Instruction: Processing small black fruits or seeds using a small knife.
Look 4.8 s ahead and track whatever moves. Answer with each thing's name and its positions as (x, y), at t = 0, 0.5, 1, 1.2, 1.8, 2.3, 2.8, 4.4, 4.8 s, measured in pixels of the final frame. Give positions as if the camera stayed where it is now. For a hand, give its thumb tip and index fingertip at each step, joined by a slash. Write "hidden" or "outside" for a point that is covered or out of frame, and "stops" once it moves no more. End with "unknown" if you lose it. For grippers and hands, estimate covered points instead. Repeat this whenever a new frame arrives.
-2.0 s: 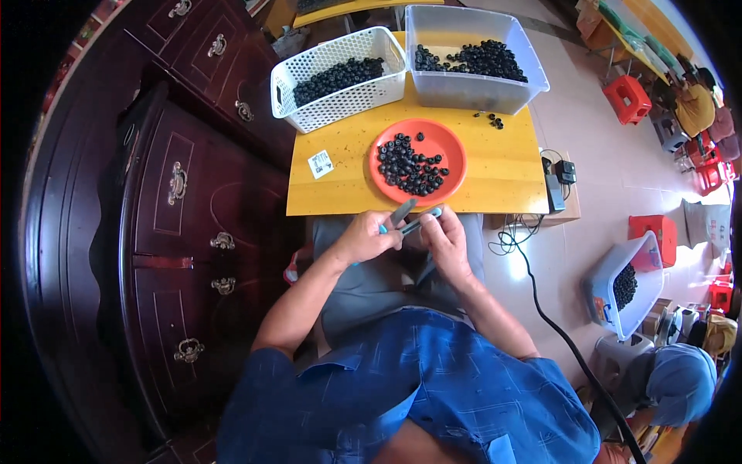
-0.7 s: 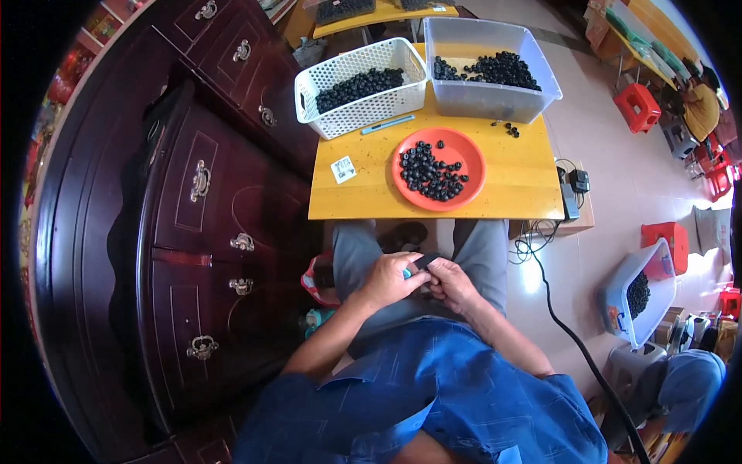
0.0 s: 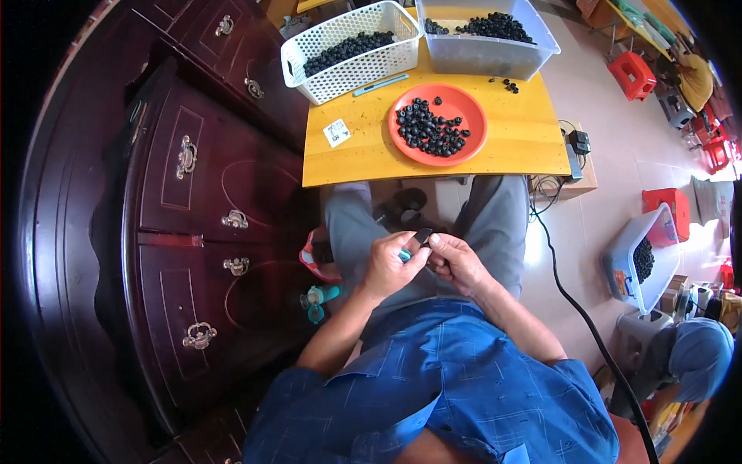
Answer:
small knife with teal handle: (414, 245) (402, 246) (410, 268) (398, 239) (418, 246) (416, 247) (412, 247) (409, 243) (413, 248)
left hand: (427, 251)/(421, 248) (421, 251)/(415, 248) (418, 250)/(418, 245) (416, 247)/(408, 240) (433, 256)/(408, 250) (431, 259)/(411, 248) (428, 256)/(413, 250) (424, 257)/(418, 254) (430, 252)/(425, 243)

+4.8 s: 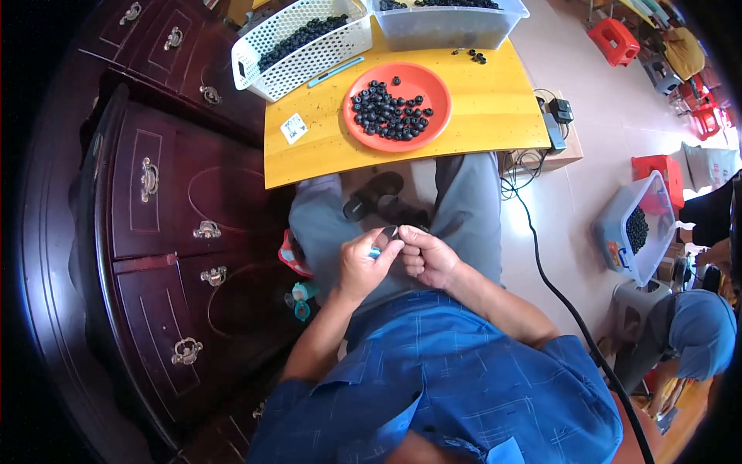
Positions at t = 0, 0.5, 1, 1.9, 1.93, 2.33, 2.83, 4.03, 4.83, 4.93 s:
small knife with teal handle: (381, 241) (382, 255) (392, 241) (395, 237) (395, 237) (393, 237) (399, 234) (402, 241) (393, 234) (393, 232)
right hand: (403, 227)/(406, 236) (403, 224)/(408, 237) (409, 230)/(393, 238) (409, 228)/(398, 237) (408, 230)/(398, 237) (407, 231)/(399, 237) (406, 232)/(409, 241) (406, 227)/(391, 228) (407, 225)/(396, 228) (407, 224)/(398, 227)

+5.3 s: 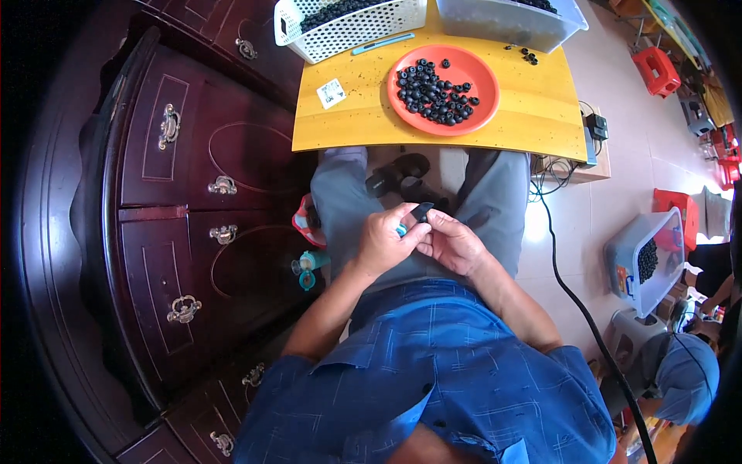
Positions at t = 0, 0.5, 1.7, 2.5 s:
small knife with teal handle: (412, 219) (408, 222) (418, 235) (417, 225)
left hand: (427, 227)/(422, 208) (426, 226)/(420, 209) (432, 248)/(410, 240) (435, 240)/(412, 231)
right hand: (432, 210)/(419, 214) (433, 210)/(419, 214) (434, 233)/(426, 234) (434, 225)/(422, 224)

